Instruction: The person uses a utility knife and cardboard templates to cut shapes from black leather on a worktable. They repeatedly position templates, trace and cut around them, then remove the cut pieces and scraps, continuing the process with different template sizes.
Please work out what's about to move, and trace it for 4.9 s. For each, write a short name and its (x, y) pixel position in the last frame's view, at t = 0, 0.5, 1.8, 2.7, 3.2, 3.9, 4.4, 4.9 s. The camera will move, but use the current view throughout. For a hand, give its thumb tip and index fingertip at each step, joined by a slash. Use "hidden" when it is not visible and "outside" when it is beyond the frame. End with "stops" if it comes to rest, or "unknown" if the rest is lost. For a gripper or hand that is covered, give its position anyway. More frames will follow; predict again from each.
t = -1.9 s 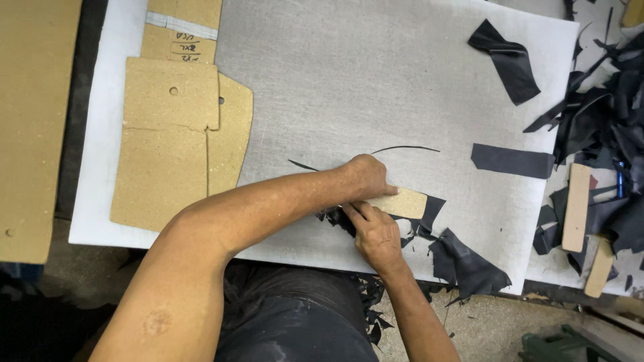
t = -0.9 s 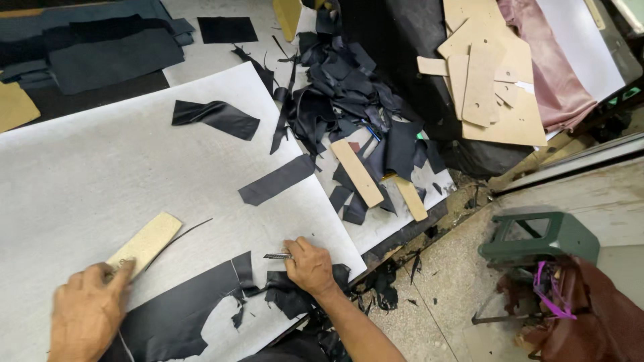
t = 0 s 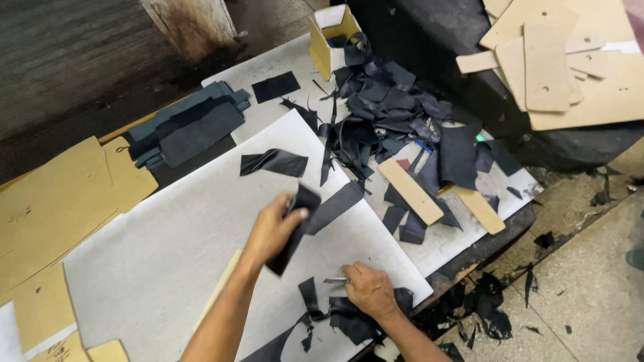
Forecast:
metal utility knife: (337, 281) (338, 279) (362, 265) (362, 266) (352, 267) (406, 298) (431, 266) (421, 268)
cut black leather strip: (294, 229) (313, 163) stops
ragged black leather remnant: (322, 314) (322, 314) (322, 314) (322, 314) (322, 314) (345, 322) (347, 321) (282, 345)
stack of large cardboard templates: (107, 353) (107, 353) (107, 353) outside outside outside stops
left hand: (301, 214)/(293, 201) (241, 236)/(261, 211) (280, 321)/(359, 308) outside outside/(66, 361) (345, 318)/(324, 304) (341, 318)/(330, 318) (235, 355)/(226, 347)
right hand: (349, 281)/(345, 271) (350, 273)/(346, 267) (372, 257)/(372, 252) (371, 256)/(372, 253) (363, 258)/(363, 253) (409, 302)/(419, 294) (418, 277)/(419, 272) (414, 273)/(418, 269)

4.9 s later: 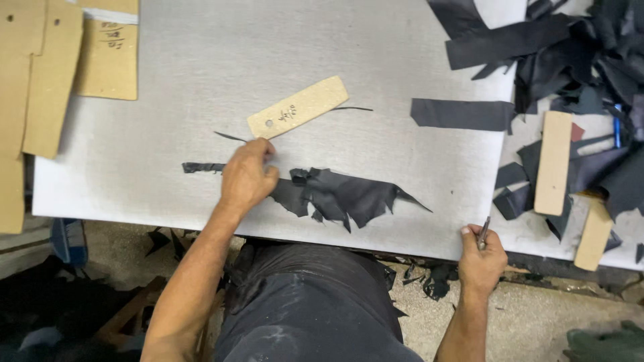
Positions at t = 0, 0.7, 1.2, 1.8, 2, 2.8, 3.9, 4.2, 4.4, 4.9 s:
metal utility knife: (484, 233) (505, 186) stops
small oblong cardboard template: (298, 108) (298, 108) (298, 108) (298, 108) (298, 108) (304, 103) (384, 298) (338, 87) outside outside
ragged black leather remnant: (322, 194) (340, 196) (368, 194) (366, 203) (379, 208) hidden hidden hidden hidden hidden
thin black leather sliver: (352, 108) (352, 108) (352, 108) (352, 108) (352, 108) (352, 108) (352, 108) (352, 108) (352, 108) (347, 124)
left hand: (272, 167)/(269, 154) (295, 192)/(280, 156) (352, 192)/(359, 176) (356, 212)/(368, 196) (372, 222)/(380, 210) (293, 126)/(283, 90) (361, 268)/(369, 268) (302, 100)/(324, 87) outside (360, 138)/(348, 97)
right hand: (466, 229)/(470, 228) (440, 138)/(451, 126) (446, 146)/(461, 135) (451, 147)/(465, 137) (450, 145)/(464, 135) (438, 138)/(452, 129) (444, 140)/(458, 132) (444, 136)/(457, 128) (442, 132)/(456, 124) (439, 130)/(454, 123)

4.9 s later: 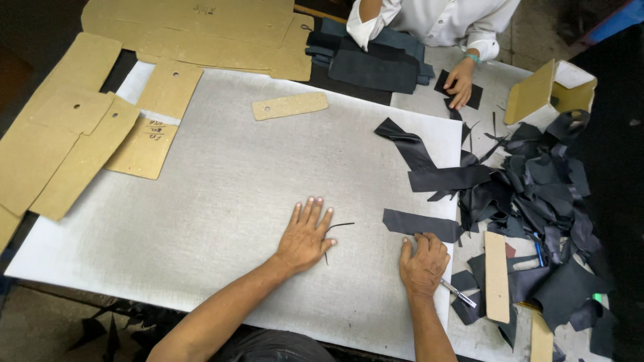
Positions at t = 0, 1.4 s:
left hand: (342, 239)/(335, 204) (191, 225)/(162, 206)

